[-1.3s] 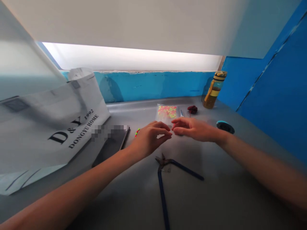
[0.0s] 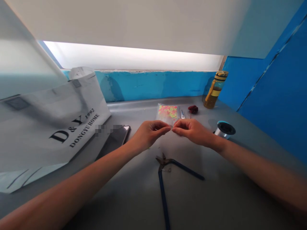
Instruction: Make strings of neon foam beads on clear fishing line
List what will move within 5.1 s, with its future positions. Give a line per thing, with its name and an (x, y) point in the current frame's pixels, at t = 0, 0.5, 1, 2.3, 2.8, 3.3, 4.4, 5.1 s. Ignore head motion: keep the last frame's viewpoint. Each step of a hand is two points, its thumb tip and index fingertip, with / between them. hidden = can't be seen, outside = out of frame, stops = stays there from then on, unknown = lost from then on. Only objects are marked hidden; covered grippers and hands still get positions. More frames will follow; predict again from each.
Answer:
string of neon beads on clear fishing line: (148, 147) (139, 131) (138, 132) (140, 131) stops
left hand: (171, 129)/(170, 132) (171, 130)/(169, 134) (162, 137)/(170, 134) (164, 138)/(165, 142) (163, 141)/(162, 145) (169, 133)/(167, 136) (170, 136)/(171, 135) (170, 135)/(172, 133)
right hand: (173, 131)/(174, 134) (175, 132)/(177, 134) (176, 132)/(179, 133) (175, 132)/(178, 133) (175, 132)/(179, 133) (177, 129)/(179, 131) (174, 139)/(173, 142) (175, 136)/(176, 139)

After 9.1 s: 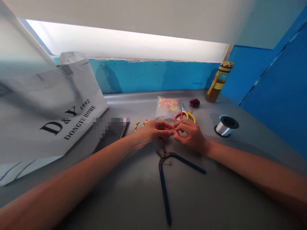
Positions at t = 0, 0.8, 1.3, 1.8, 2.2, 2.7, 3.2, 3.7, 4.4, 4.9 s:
right hand: (175, 133)/(177, 137) (176, 128)/(176, 131) stops

